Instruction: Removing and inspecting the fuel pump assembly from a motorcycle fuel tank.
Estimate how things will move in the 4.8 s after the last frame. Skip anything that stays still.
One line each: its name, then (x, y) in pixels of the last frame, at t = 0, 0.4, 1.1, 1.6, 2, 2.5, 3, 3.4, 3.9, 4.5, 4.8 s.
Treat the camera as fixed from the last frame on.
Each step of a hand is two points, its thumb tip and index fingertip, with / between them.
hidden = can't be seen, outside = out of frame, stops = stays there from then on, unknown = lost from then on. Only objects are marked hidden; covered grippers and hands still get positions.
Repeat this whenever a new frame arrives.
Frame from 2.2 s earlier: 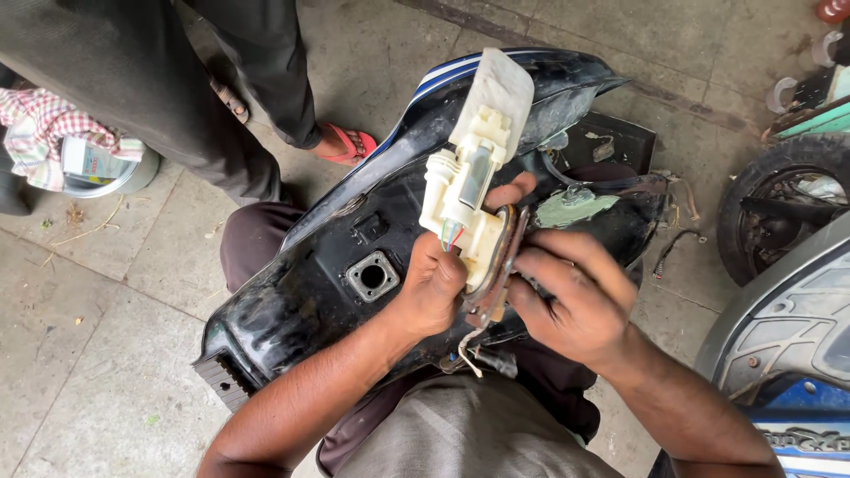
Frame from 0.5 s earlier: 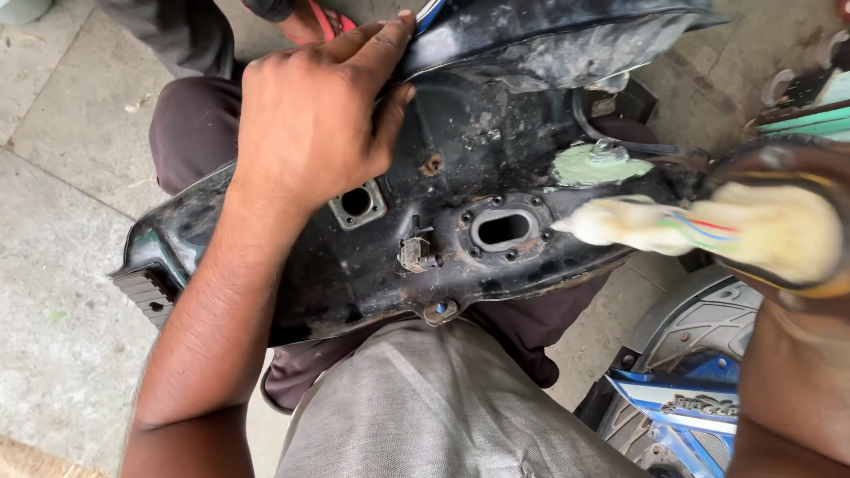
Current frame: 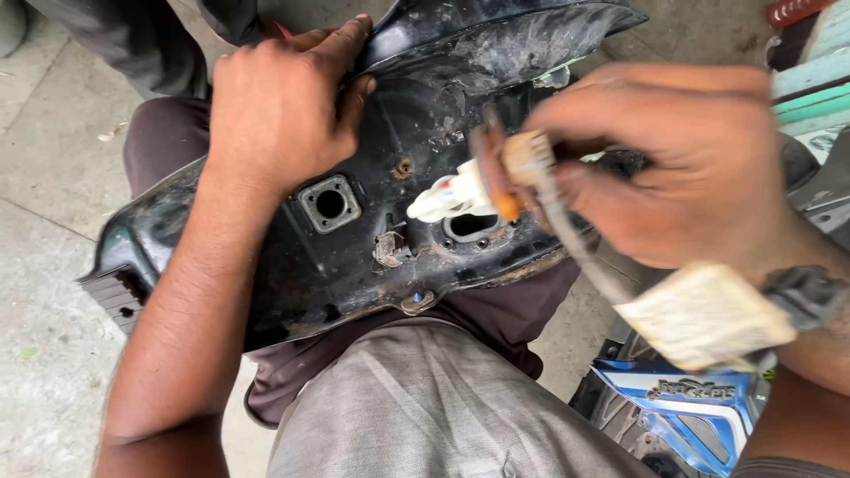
white fuel pump assembly with rusty flange: (489, 179) (561, 157) hidden hidden (536, 176) (506, 187) (501, 191) (501, 193) (498, 200) (483, 202) (480, 206)
black motorcycle fuel tank with blue stripe: (398, 179) (386, 178) (381, 104) (394, 133) (392, 148) (389, 152) (388, 151) (387, 156) (383, 157) (371, 161) (361, 173)
left hand: (363, 83)/(360, 11) (356, 84)/(342, 15) (361, 51)/outside (371, 68)/outside (374, 73)/outside (374, 74)/(362, 6) (371, 75)/(361, 11) (375, 78)/(363, 24) (378, 76)/(361, 20) (369, 81)/(356, 38) (352, 97)/(350, 46)
right hand: (530, 161)/(528, 134) (599, 150)/(605, 107) unknown

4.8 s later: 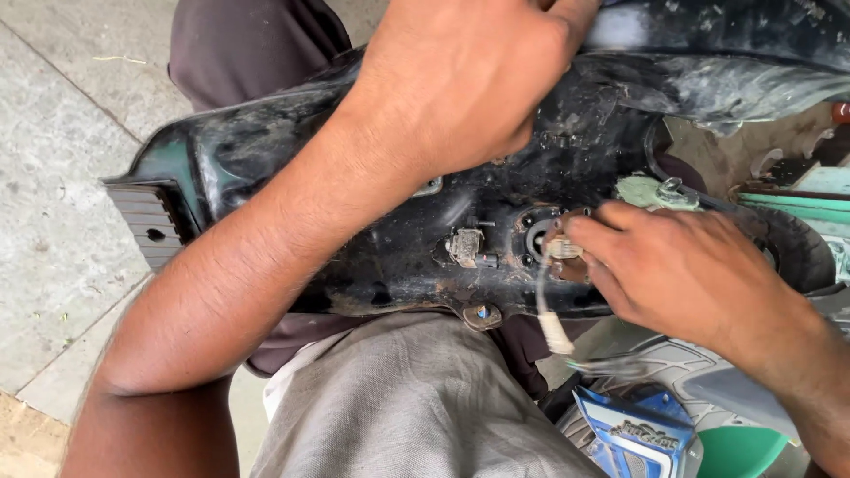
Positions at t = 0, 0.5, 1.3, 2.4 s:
black motorcycle fuel tank with blue stripe: (478, 173) (495, 177) (488, 158) (529, 134)
left hand: (515, 72)/(559, 7) (525, 77)/(555, 41) (530, 74)/outside (516, 86)/(575, 14)
right hand: (595, 264)/(580, 228) (555, 271)/(568, 233) (564, 284)/(568, 232) (558, 286)/(567, 214)

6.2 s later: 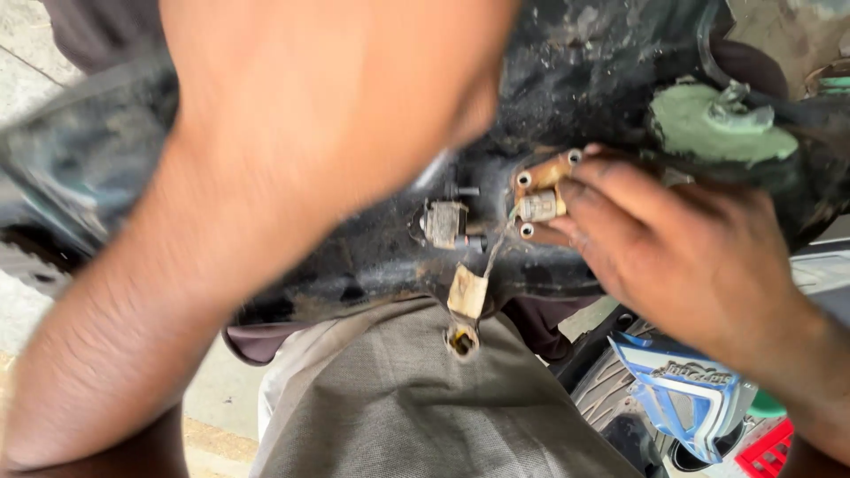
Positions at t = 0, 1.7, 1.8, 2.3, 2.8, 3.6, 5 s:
white fuel pump assembly with rusty flange: (547, 199) hidden (584, 207) (548, 215) (592, 176) (610, 233) (581, 228)
black motorcycle fuel tank with blue stripe: hidden (460, 179) (460, 179) (460, 179) (498, 237) (659, 194) (502, 56)
right hand: (559, 232)/(572, 193) (583, 253)/(572, 211) (580, 256)/(573, 209) (552, 212)/(544, 196) (660, 294)/(715, 220) (574, 334)/(717, 316) (609, 278)/(640, 198)

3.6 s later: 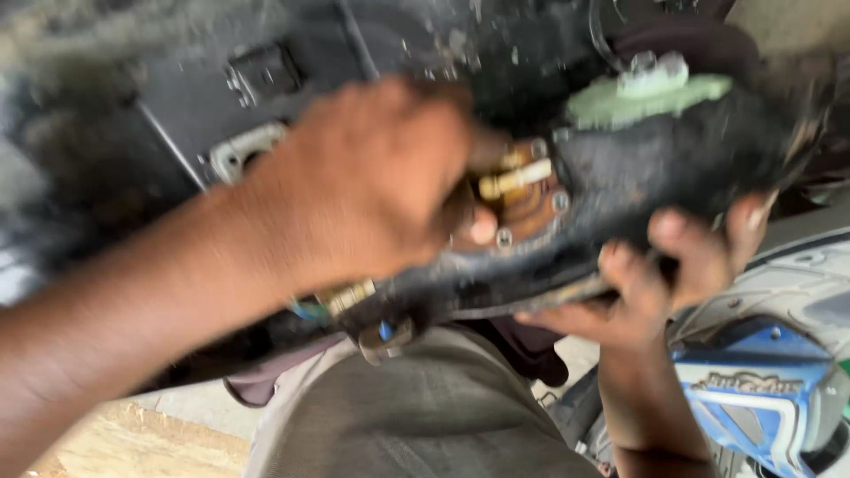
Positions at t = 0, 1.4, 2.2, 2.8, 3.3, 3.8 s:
white fuel pump assembly with rusty flange: (511, 193) (481, 194) (478, 173) (475, 145) (514, 132) (308, 188)
black motorcycle fuel tank with blue stripe: (418, 139) (309, 43) (301, 44) (317, 80) (459, 53) (329, 10)
left hand: (465, 215)/(491, 164) (438, 253)/(430, 155) (447, 230)/(425, 156) (446, 200)/(436, 135) (490, 189)/(480, 117) (255, 235)/(279, 153)
right hand: (506, 305)/(623, 255) (524, 239)/(540, 149) (514, 220)/(501, 121) (515, 195)/(496, 108) (734, 95)/(743, 83) (563, 141)/(588, 124)

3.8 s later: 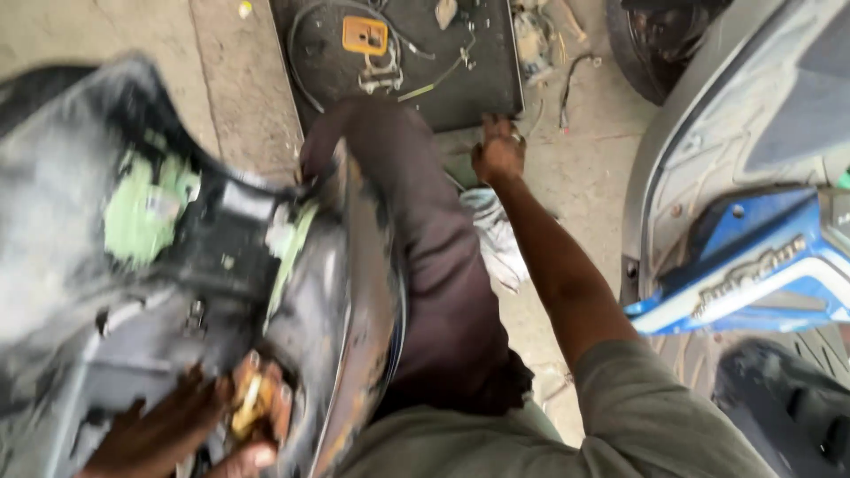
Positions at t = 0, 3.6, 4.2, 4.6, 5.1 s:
white fuel pump assembly with rusty flange: (256, 398) (272, 384) (275, 383) (276, 382) (269, 386)
black motorcycle fuel tank with blue stripe: (186, 292) (173, 380) (188, 373) (188, 370) (184, 377)
left hand: (233, 462)/(219, 396) (284, 428)/(241, 362) (291, 427)/(252, 359) (292, 425)/(252, 355) (286, 431)/(248, 362)

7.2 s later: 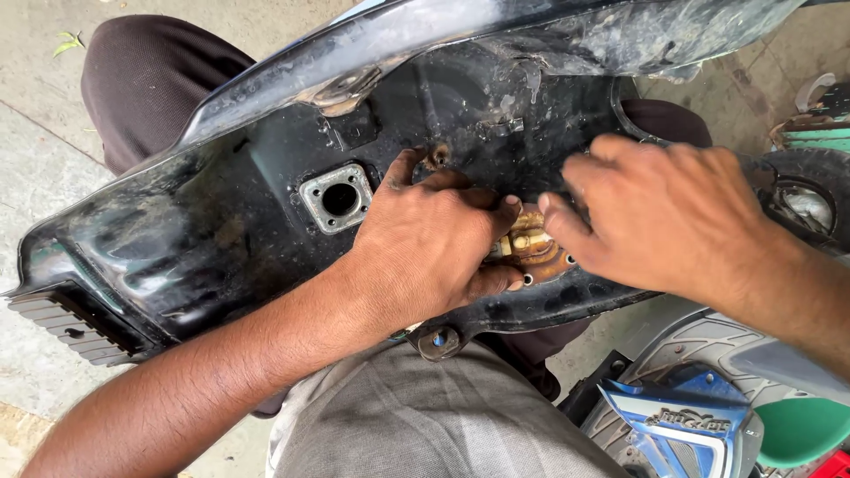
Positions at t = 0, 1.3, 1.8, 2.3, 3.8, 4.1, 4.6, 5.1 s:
white fuel pump assembly with rusty flange: (529, 244) (525, 235) (523, 230) (525, 228) (521, 231) (519, 235) (529, 228) (525, 225)
small metal bolt: hidden (529, 276) hidden hidden hidden (545, 260) hidden hidden
left hand: (508, 291)/(502, 219) (506, 283)/(502, 207) (501, 280)/(507, 191) (482, 281)/(506, 191) (496, 280)/(505, 192) (489, 279)/(503, 192) (470, 285)/(501, 188) (462, 286)/(500, 184)
right hand: (557, 207)/(610, 216) (550, 292)/(531, 263) (538, 294)/(523, 271) (558, 292)/(522, 265) (540, 297)/(522, 261) (554, 271)/(542, 246) (542, 295)/(518, 268) (560, 293)/(523, 257)

